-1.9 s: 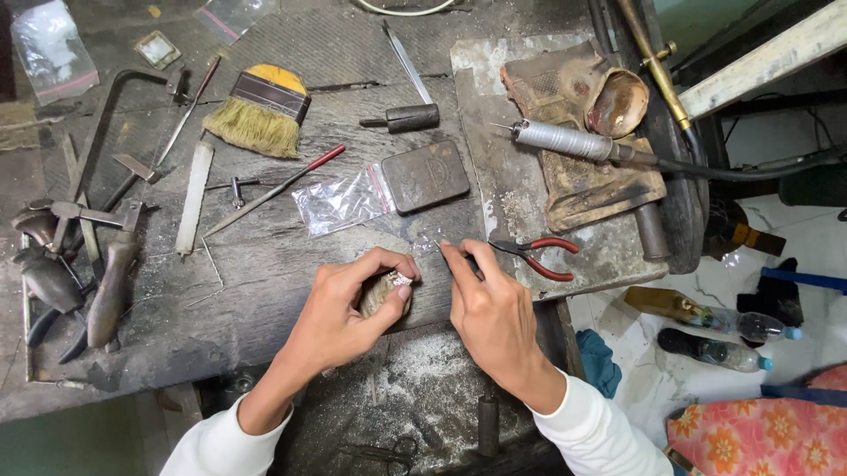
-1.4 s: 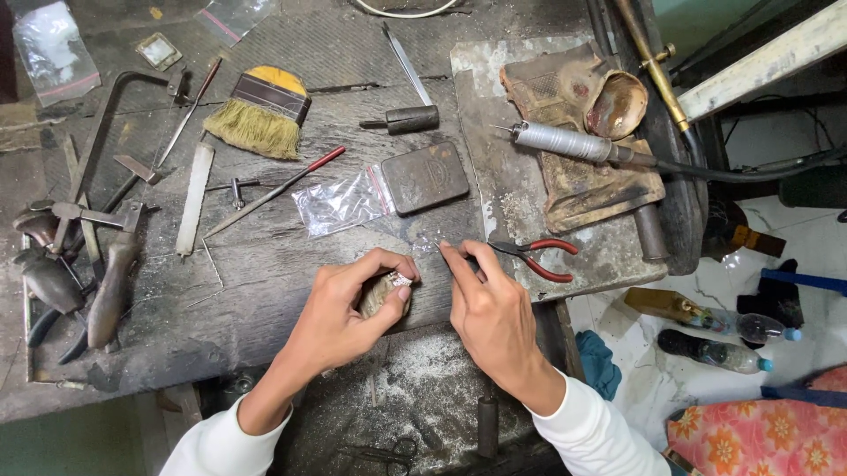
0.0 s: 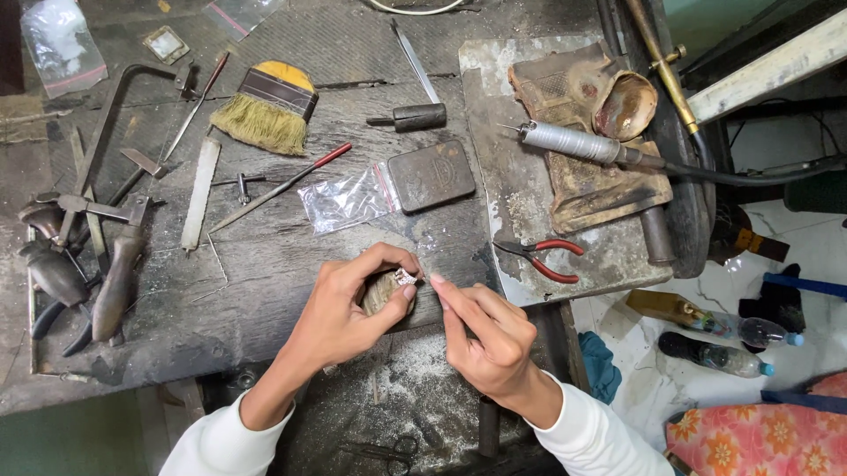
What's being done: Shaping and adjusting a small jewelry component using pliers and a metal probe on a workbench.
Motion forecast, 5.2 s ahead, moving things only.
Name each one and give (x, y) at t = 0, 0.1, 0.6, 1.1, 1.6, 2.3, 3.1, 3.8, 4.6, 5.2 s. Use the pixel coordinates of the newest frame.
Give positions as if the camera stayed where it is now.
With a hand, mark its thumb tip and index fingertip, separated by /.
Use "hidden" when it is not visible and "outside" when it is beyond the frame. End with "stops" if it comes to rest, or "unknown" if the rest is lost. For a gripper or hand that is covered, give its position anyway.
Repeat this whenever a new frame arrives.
right hand: (449, 286)/(438, 271) (447, 288)/(434, 272) (441, 294)/(424, 279) (437, 292)/(422, 277) (442, 294)/(419, 279) (440, 293)/(417, 277) (432, 304)/(416, 291) (468, 271)/(441, 246) (468, 238)/(439, 212) (479, 262)/(456, 244)

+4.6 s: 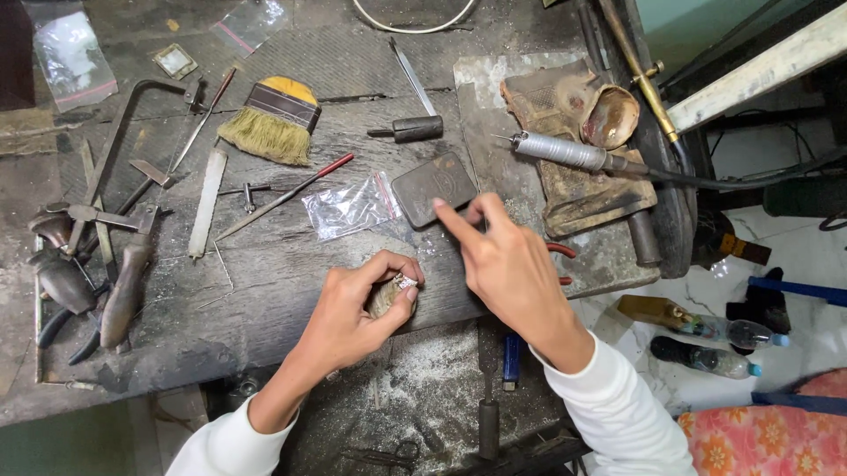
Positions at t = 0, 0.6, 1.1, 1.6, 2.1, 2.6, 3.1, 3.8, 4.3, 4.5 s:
right hand: (466, 238)/(438, 214) (477, 261)/(454, 244) (479, 258)/(456, 245) (459, 294)/(449, 274) (447, 296)/(434, 277) (445, 295)/(425, 278) (444, 295)/(424, 280) (443, 302)/(419, 283) (456, 287)/(434, 263) (476, 237)/(453, 221)

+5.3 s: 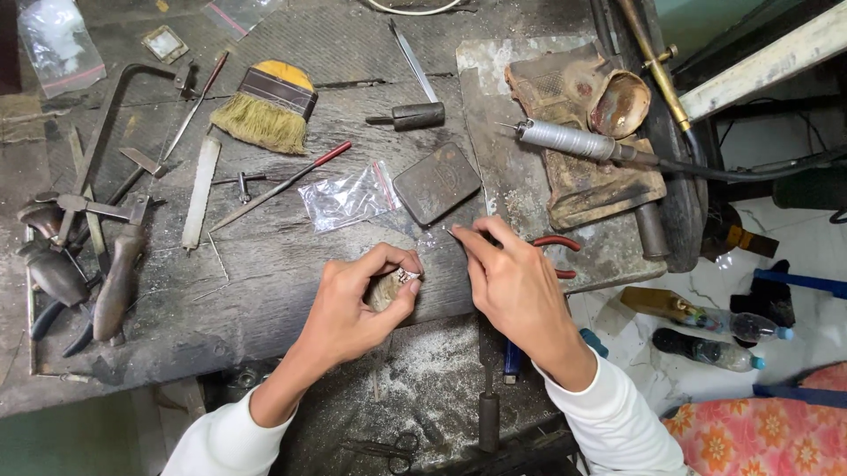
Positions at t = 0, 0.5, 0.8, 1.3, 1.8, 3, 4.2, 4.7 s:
right hand: (475, 249)/(453, 234) (465, 247)/(446, 227) (466, 262)/(450, 241) (445, 292)/(430, 274) (443, 290)/(424, 270) (448, 292)/(417, 277) (461, 260)/(439, 245) (463, 260)/(440, 249)

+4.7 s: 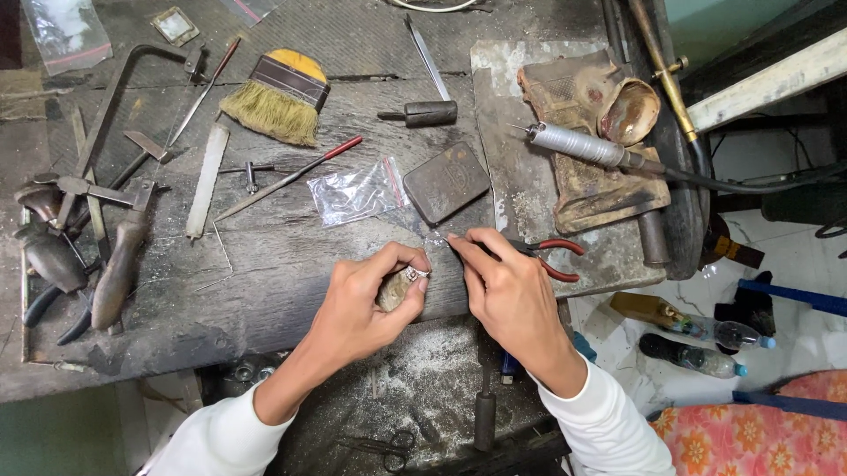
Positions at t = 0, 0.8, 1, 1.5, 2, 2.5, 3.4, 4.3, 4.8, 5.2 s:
right hand: (469, 257)/(446, 245) (455, 287)/(441, 266) (453, 288)/(435, 269) (453, 288)/(432, 268) (453, 284)/(426, 280) (452, 285)/(424, 283) (453, 296)/(431, 271) (452, 301)/(428, 268) (469, 286)/(445, 271) (481, 288)/(456, 282)

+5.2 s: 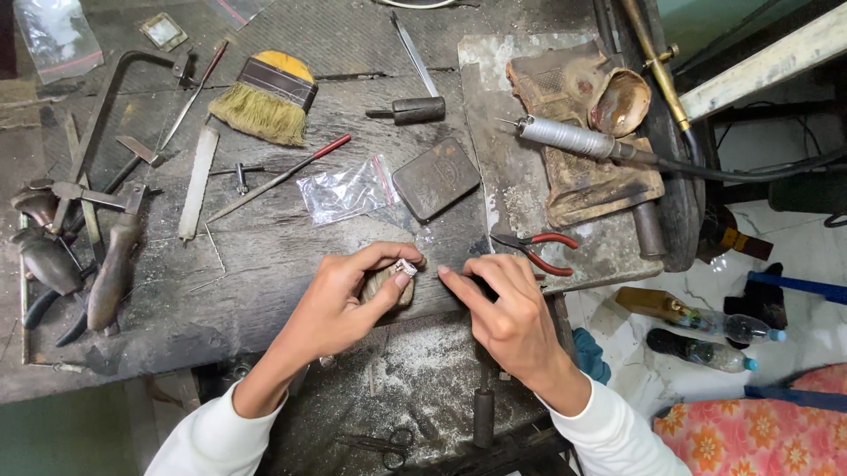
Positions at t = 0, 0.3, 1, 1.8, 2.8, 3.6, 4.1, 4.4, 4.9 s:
metal probe with dark cylindrical handle: (413, 111) (413, 111) (413, 111) (426, 145) (462, 294) (455, 295) (431, 284) stops
left hand: (398, 279)/(414, 260) (395, 277)/(414, 256) (403, 279)/(419, 262) (420, 290)/(418, 267) (422, 289)/(421, 280) (422, 296)/(422, 278) (433, 292)/(423, 282) stops
right hand: (468, 281)/(443, 275) (465, 278)/(442, 275) (458, 210)/(451, 202) (409, 147)/(406, 121) (443, 296)/(433, 279) (436, 294)/(428, 278) (443, 297)/(443, 294) (441, 299)/(437, 290) (445, 307)/(433, 289)

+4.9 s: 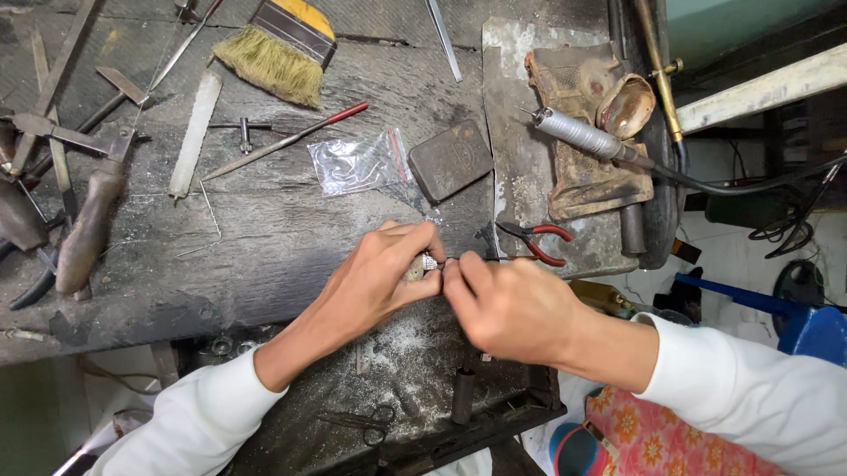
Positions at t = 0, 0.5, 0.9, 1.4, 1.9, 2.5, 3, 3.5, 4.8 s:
metal probe with dark cylindrical handle: (445, 264) (444, 266) (450, 270) (459, 276) (452, 269) (450, 268) stops
right hand: (464, 290)/(452, 272) (463, 284)/(453, 273) (469, 295)/(449, 272) (461, 285)/(455, 270) (459, 277)/(452, 273) (461, 274)/(456, 273) (455, 279)/(457, 271) (457, 282)/(459, 273) (457, 272)/(461, 269)

